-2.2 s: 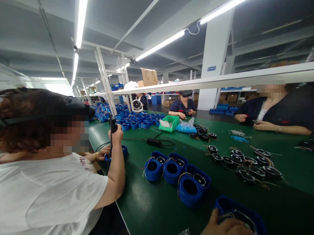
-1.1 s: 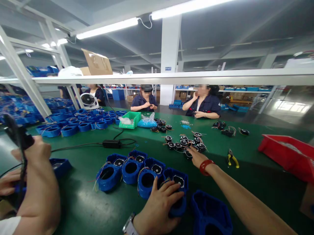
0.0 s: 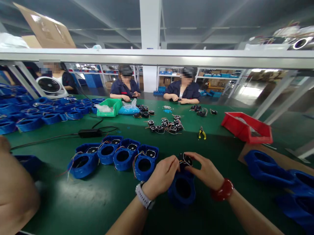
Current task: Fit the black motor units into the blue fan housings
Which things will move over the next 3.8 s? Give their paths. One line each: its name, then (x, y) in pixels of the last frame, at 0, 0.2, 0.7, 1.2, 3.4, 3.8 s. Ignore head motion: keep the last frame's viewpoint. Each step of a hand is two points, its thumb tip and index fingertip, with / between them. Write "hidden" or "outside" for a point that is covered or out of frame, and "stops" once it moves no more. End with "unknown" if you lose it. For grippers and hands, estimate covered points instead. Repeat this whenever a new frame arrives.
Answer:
blue fan housing: (145, 162) (145, 162) (145, 162) (145, 162) (145, 162) (125, 160)
blue fan housing: (182, 187) (182, 187) (184, 188) (190, 188) (153, 160) (148, 161)
blue fan housing: (299, 210) (299, 210) (299, 210) (299, 210) hidden (235, 177)
black motor unit with wires: (185, 160) (186, 168) (188, 171) (192, 174) (157, 154) (153, 152)
left hand: (178, 159)/(179, 169) (178, 176)/(181, 181) (182, 186)/(183, 186) (188, 188)/(189, 191) (161, 176)/(165, 157) (126, 166)/(123, 149)
right hand: (187, 165)/(183, 153) (187, 173)/(183, 161) (191, 177)/(184, 167) (197, 179)/(190, 169) unknown

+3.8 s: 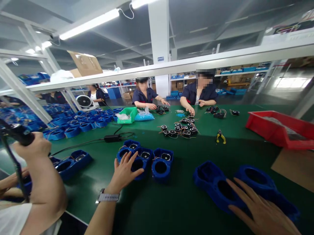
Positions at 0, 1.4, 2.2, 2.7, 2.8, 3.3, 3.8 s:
blue fan housing: (141, 163) (123, 166) stops
blue fan housing: (162, 164) hidden (143, 160) stops
blue fan housing: (217, 186) (217, 186) (199, 204) (176, 191) (168, 177) (162, 160) hidden
blue fan housing: (265, 189) (211, 174) (197, 177) stops
blue fan housing: outside outside outside (234, 183) (228, 190) (203, 171) (203, 171)
black motor unit with wires: (166, 157) hidden (148, 153) stops
black motor unit with wires: hidden hidden hidden hidden hidden (167, 133) (167, 142)
right hand: (232, 208)/(229, 182) (210, 203)/(200, 185) outside (235, 195)/(228, 189) (232, 208)/(224, 196) (169, 134)/(168, 130) (166, 143)/(164, 142)

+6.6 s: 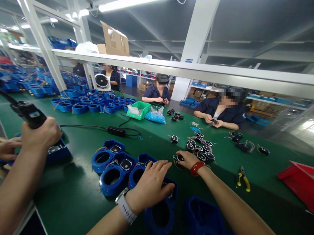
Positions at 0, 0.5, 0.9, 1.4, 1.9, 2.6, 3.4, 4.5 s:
blue fan housing: (142, 171) (142, 171) (142, 171) (142, 171) (142, 171) (142, 171) (142, 171) (127, 173)
blue fan housing: (162, 206) (159, 199) stops
blue fan housing: (204, 219) (204, 219) outside outside (205, 222) (174, 195) (179, 211) (179, 211)
blue fan housing: outside outside outside outside outside outside outside (203, 227)
black motor unit with wires: (150, 167) (150, 167) (150, 167) (150, 167) (150, 167) (150, 167) (150, 167) (136, 166)
black motor unit with wires: (168, 192) (182, 222) stops
black motor unit with wires: (180, 158) (214, 201) (212, 219) (208, 215) (208, 211) (179, 183) (178, 190) (178, 190)
black motor unit with wires: hidden hidden hidden hidden hidden (198, 156) (238, 234) (207, 209)
left hand: (173, 185)/(174, 165) (208, 220)/(205, 223) outside outside outside/(222, 221) (182, 233)/(185, 190) (230, 230)/outside (123, 188)/(127, 178)
right hand: (179, 162)/(176, 154) (215, 207)/(206, 190) (215, 226)/(205, 211) (214, 228)/(203, 214) outside/(233, 226) (201, 160)/(200, 154) outside/(227, 219) (205, 220)/(202, 196)

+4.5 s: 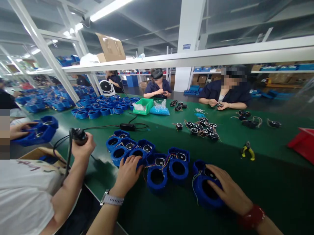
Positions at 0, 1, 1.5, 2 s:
blue fan housing: (157, 171) (159, 175) (148, 161) hidden
blue fan housing: (207, 185) (204, 181) (193, 190) hidden
black motor unit with wires: (160, 161) (162, 166) (155, 158) hidden
black motor unit with wires: (210, 173) (204, 179) (201, 183) hidden
left hand: (140, 164)/(142, 157) (154, 195)/(165, 190) (142, 176)/(149, 171) unknown
right hand: (208, 180)/(206, 165) (202, 182)/(184, 172) (181, 196)/(172, 172) unknown

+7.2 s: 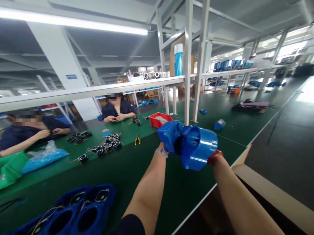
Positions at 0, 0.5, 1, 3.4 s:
bunch of blue fan housings: (187, 144) (147, 145) (145, 150) hidden

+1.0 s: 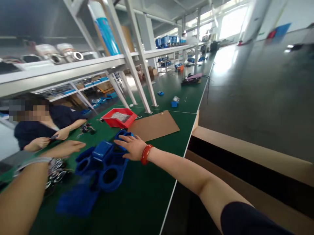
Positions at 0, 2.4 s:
right hand: (126, 157)/(116, 141) (240, 140)/(240, 143)

